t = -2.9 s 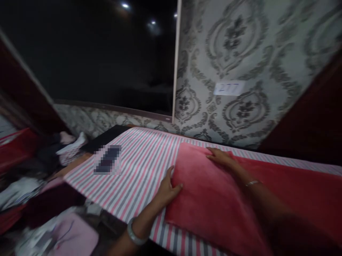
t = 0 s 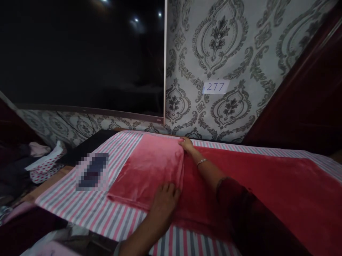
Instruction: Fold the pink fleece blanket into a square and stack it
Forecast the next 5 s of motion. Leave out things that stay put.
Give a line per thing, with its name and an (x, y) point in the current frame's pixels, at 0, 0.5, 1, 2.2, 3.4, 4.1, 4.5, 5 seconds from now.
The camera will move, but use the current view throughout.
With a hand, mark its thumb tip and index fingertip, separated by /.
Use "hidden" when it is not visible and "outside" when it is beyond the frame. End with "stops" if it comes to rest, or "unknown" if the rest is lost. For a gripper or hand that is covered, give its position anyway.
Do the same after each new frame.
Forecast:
pink fleece blanket: (198, 181) (202, 185) (213, 178) (214, 182) (211, 182) (207, 169) (203, 175) (203, 175)
left hand: (173, 198)/(180, 192) (173, 199)/(181, 195) (177, 221)/(180, 220) (131, 207)/(133, 207) (183, 150)/(183, 143) (187, 146)/(183, 138) (196, 166)/(196, 155) (198, 170)/(199, 157)
right hand: (180, 144)/(179, 139) (179, 143)/(181, 136) (178, 161)/(180, 148) (177, 185)/(176, 167) (177, 202)/(170, 190) (208, 194)/(202, 178) (251, 201)/(247, 183) (267, 197)/(265, 182)

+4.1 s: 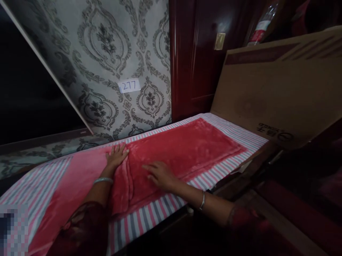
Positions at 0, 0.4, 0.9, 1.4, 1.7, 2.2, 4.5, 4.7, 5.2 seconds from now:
pink fleece blanket: (152, 158) (152, 165) (152, 165) (152, 165) (152, 165) (152, 165) (148, 167) (138, 174) (132, 174)
left hand: (127, 148)/(124, 143) (141, 161)/(139, 152) (142, 163)/(141, 152) (139, 164)/(139, 154) (138, 164)/(138, 155) (134, 167)/(136, 157) (142, 160)/(140, 152) (148, 142)/(151, 145) (161, 140)/(152, 136)
right hand: (148, 177)/(141, 168) (179, 162)/(176, 153) (187, 154)/(185, 146) (208, 137)/(207, 132) (187, 132)/(186, 126) (193, 125)/(192, 121) (212, 127)/(213, 120) (183, 141)/(176, 129) (179, 172)/(170, 160)

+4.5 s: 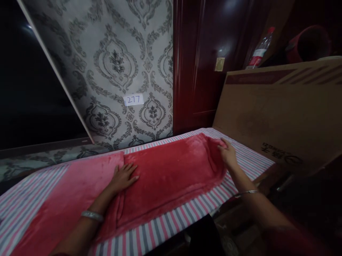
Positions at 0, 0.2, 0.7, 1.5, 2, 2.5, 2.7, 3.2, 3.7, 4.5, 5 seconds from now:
pink fleece blanket: (144, 181) (133, 189) (127, 188) (133, 189) (132, 190) (128, 191) (124, 184) (124, 183) (124, 184) (129, 190) (132, 189)
left hand: (138, 174)/(138, 165) (145, 156)/(149, 159) (159, 154)/(152, 149) (145, 157)/(139, 149) (141, 153)/(139, 146) (145, 161)/(137, 153) (148, 176)/(138, 163) (145, 181)/(137, 165) (145, 187)/(136, 168) unknown
right hand: (212, 145)/(213, 137) (181, 158)/(174, 145) (175, 191)/(166, 177) (160, 202)/(147, 194) (158, 204)/(146, 195) (156, 201)/(147, 191) (158, 201)/(149, 186) (196, 183)/(192, 168) (198, 186)/(190, 170) (200, 190)/(189, 174) (198, 190)/(189, 174)

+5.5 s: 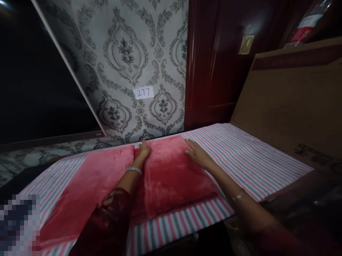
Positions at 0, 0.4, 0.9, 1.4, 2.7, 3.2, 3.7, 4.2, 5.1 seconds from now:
left hand: (150, 147)/(145, 138) (161, 150)/(156, 144) (162, 150)/(156, 145) (168, 173)/(161, 160) (150, 156)/(145, 144) (148, 150)/(144, 142) (149, 136)/(147, 137) (147, 145)/(147, 145) (145, 148)/(145, 145)
right hand: (186, 150)/(184, 140) (171, 148)/(172, 142) (171, 149)/(173, 144) unknown

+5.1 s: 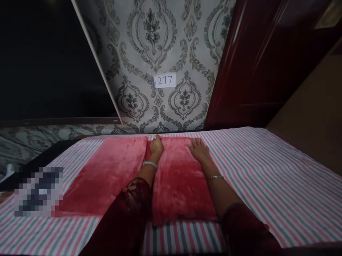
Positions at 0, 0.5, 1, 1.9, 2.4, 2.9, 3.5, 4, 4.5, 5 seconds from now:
left hand: (159, 141)/(159, 138) (162, 153)/(158, 142) (161, 157)/(154, 146) (165, 183)/(154, 164) (164, 181)/(154, 162) unknown
right hand: (189, 144)/(191, 140) (190, 144)/(191, 140) (194, 143)/(194, 137) (196, 163)/(196, 154) (196, 163)/(196, 154) (195, 163)/(195, 154) (195, 141)/(196, 135) (190, 145)/(192, 140) stops

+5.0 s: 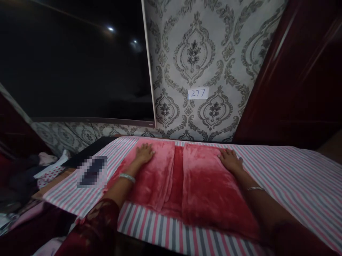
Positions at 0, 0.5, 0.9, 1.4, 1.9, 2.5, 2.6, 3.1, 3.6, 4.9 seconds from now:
left hand: (154, 152)/(153, 145) (153, 156)/(150, 149) (171, 174)/(168, 172) (166, 167)/(166, 172) (166, 165)/(167, 170) (165, 170)/(168, 171) (165, 171)/(167, 168) (167, 170)/(166, 157) (164, 166)/(165, 156) (135, 155)/(133, 157)
right hand: (220, 154)/(220, 149) (171, 154)/(172, 158) (173, 154)/(173, 159) (173, 162)/(172, 163) (167, 184)/(168, 182) unknown

